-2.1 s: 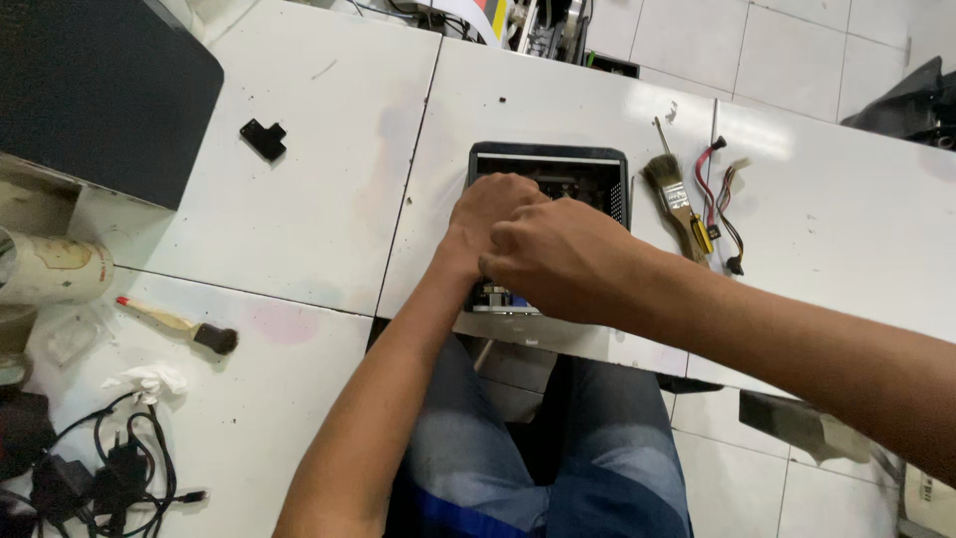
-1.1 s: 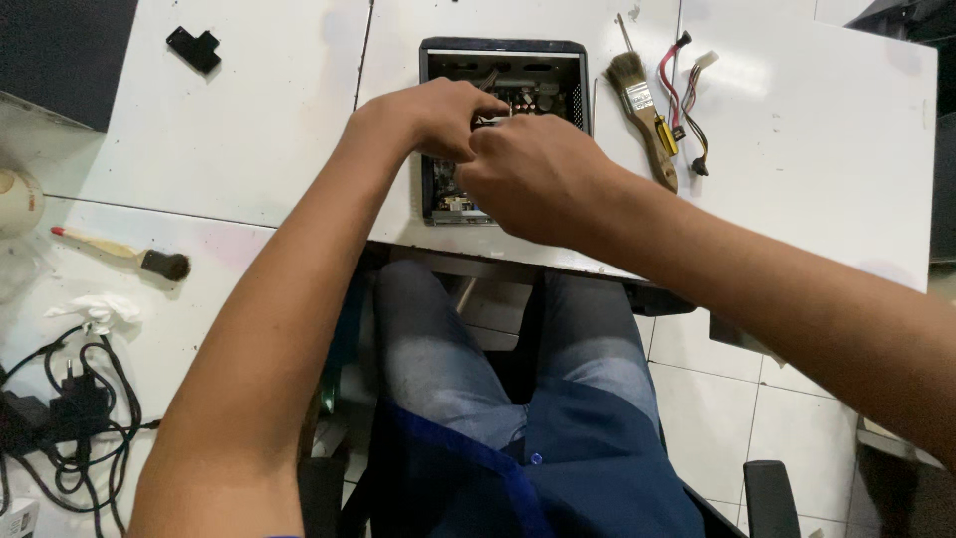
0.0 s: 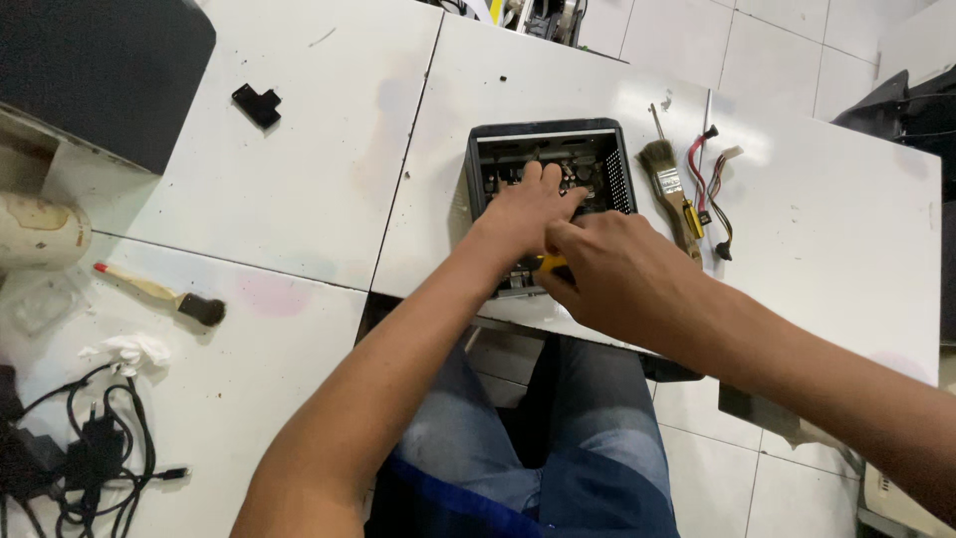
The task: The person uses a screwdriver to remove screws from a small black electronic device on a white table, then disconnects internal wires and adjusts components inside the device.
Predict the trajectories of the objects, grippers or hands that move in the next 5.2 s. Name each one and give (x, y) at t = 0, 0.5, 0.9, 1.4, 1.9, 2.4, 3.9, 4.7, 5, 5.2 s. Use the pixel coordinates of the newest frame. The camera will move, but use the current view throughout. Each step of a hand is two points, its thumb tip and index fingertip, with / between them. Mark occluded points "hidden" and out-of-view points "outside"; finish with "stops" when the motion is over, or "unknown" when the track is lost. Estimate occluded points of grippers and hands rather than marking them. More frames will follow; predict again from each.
left hand: (559, 245)/(578, 193) (566, 235)/(580, 190) (559, 234)/(577, 191) (567, 232)/(573, 191) (564, 225)/(571, 190) (569, 230)/(565, 195) (568, 227)/(585, 189) (577, 217)/(566, 192) (560, 235)/(580, 187) (568, 193)/(572, 137)
right hand: (547, 278)/(560, 261) (577, 273)/(577, 266) (537, 305)/(526, 273) (556, 269)/(561, 268) (545, 275)/(526, 262) (545, 271)/(536, 256) (550, 269)/(513, 266) (543, 275)/(514, 237) (544, 283)/(527, 275) (529, 288)/(534, 277)

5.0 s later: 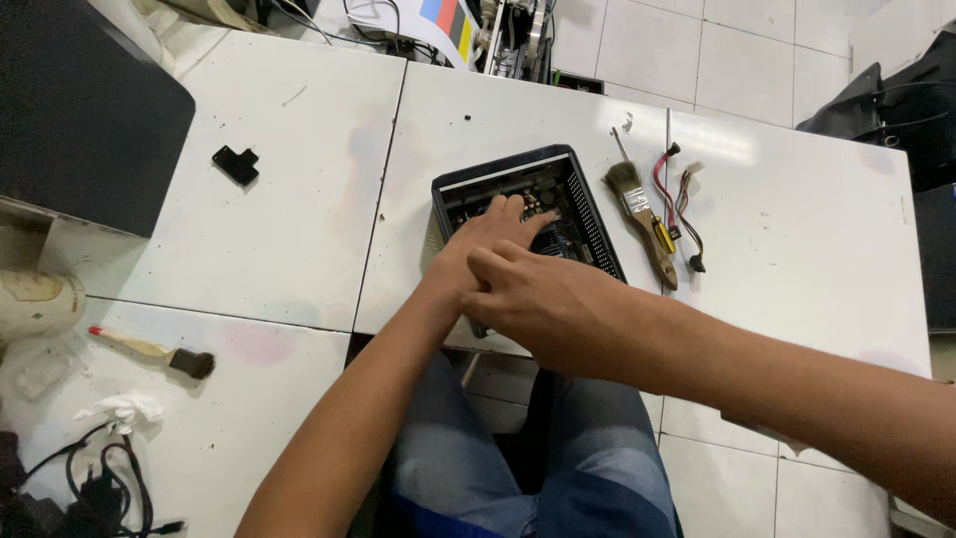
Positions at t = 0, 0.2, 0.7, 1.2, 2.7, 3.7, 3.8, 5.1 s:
left hand: (534, 262)/(550, 215) (533, 225)/(532, 171) (503, 207)/(478, 169) (513, 216)/(480, 166) (499, 206)/(477, 164) stops
right hand: (508, 316)/(492, 310) (497, 322)/(502, 310) (531, 298)/(529, 293) (513, 295)/(518, 288) (519, 314)/(483, 296) (523, 312)/(486, 300) (534, 315)/(494, 300) (526, 307)/(491, 287)

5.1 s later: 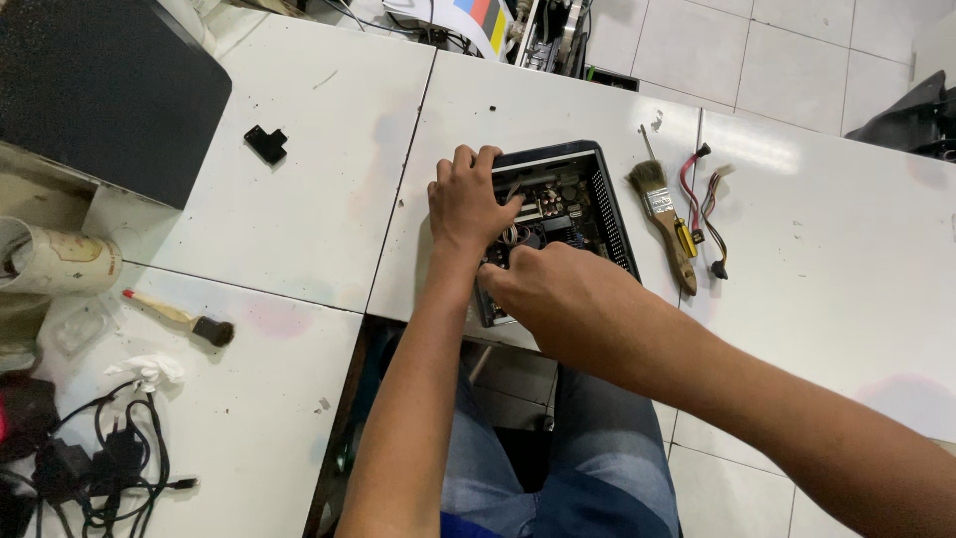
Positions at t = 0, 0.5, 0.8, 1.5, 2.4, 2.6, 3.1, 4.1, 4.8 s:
right hand: (531, 302)/(499, 279) (546, 290)/(543, 288) (534, 285)/(543, 286) (513, 314)/(511, 305) (488, 269)/(519, 265) (492, 276)/(498, 264) (507, 302)/(507, 299) (520, 316)/(489, 301) (492, 320)/(481, 292)

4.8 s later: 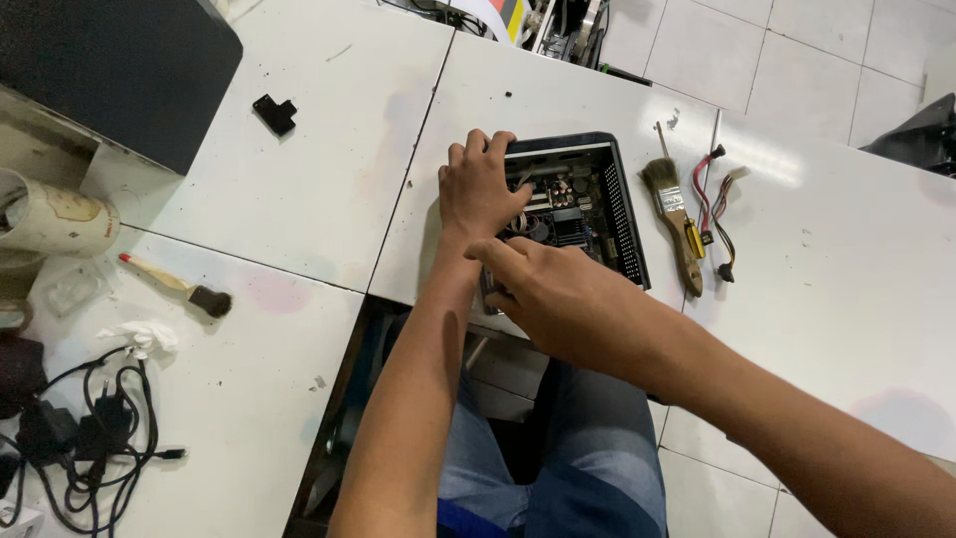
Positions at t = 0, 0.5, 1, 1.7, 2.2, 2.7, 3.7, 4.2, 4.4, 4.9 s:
yellow and black screwdriver: hidden (527, 266) hidden hidden hidden hidden (509, 291) (530, 281) (535, 279) (526, 285)
right hand: (499, 305)/(490, 275) (516, 278)/(524, 250) (552, 282)/(532, 287) (540, 279)/(543, 284) (566, 287)/(529, 274) (519, 257)/(519, 250) (547, 299)/(532, 304) (537, 267)/(548, 275) (539, 263)/(552, 255) (501, 320)/(467, 284)

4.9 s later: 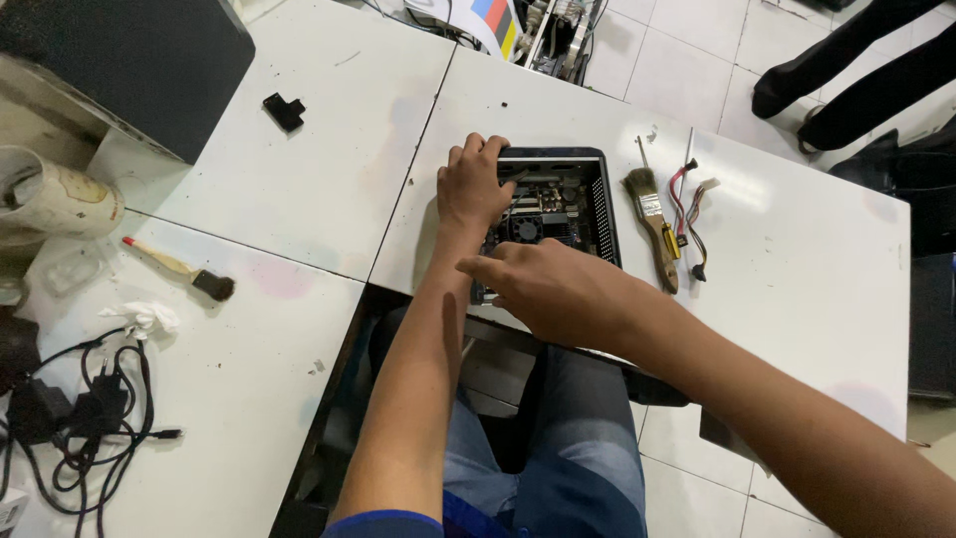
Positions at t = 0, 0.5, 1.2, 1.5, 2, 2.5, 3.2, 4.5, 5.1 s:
yellow and black screwdriver: (523, 268) (515, 273) hidden hidden hidden (487, 265) (517, 237) (499, 236) (498, 215)
right hand: (501, 297)/(470, 266) (511, 290)/(500, 207) (535, 294)/(514, 283) (510, 268)/(502, 268) (486, 243)/(501, 233) (526, 263)/(508, 261) (467, 259)/(476, 271) (516, 189)/(478, 217) (482, 190)/(465, 213)

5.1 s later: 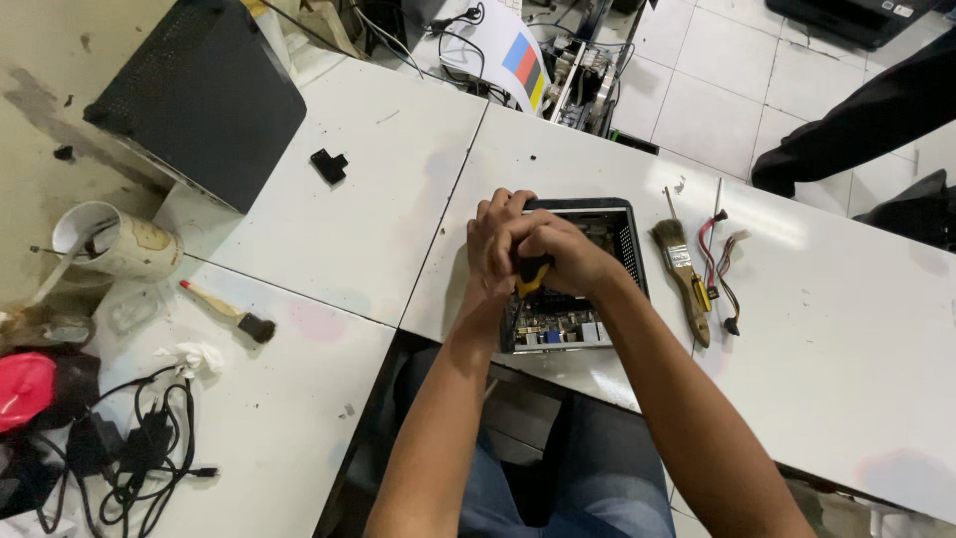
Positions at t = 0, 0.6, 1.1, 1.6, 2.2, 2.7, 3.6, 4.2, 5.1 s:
yellow and black screwdriver: (530, 275) (573, 283) (533, 298) (520, 282) (516, 295) (520, 296) (544, 280) (583, 300) (527, 283)
left hand: (537, 219)/(529, 200) (543, 228)/(535, 198) (532, 221)/(528, 199) (528, 232)/(521, 208) (557, 237)/(533, 197) (543, 227)/(534, 198) (532, 221)/(525, 201) (542, 228)/(534, 197) (542, 231)/(535, 198)
right hand: (516, 251)/(498, 272) (609, 224)/(596, 250) (499, 278)/(476, 284) (508, 257)/(486, 281) (496, 270)/(495, 301) (501, 273)/(493, 309) (516, 277)/(487, 291) (544, 285)/(557, 293) (559, 310)/(546, 307)

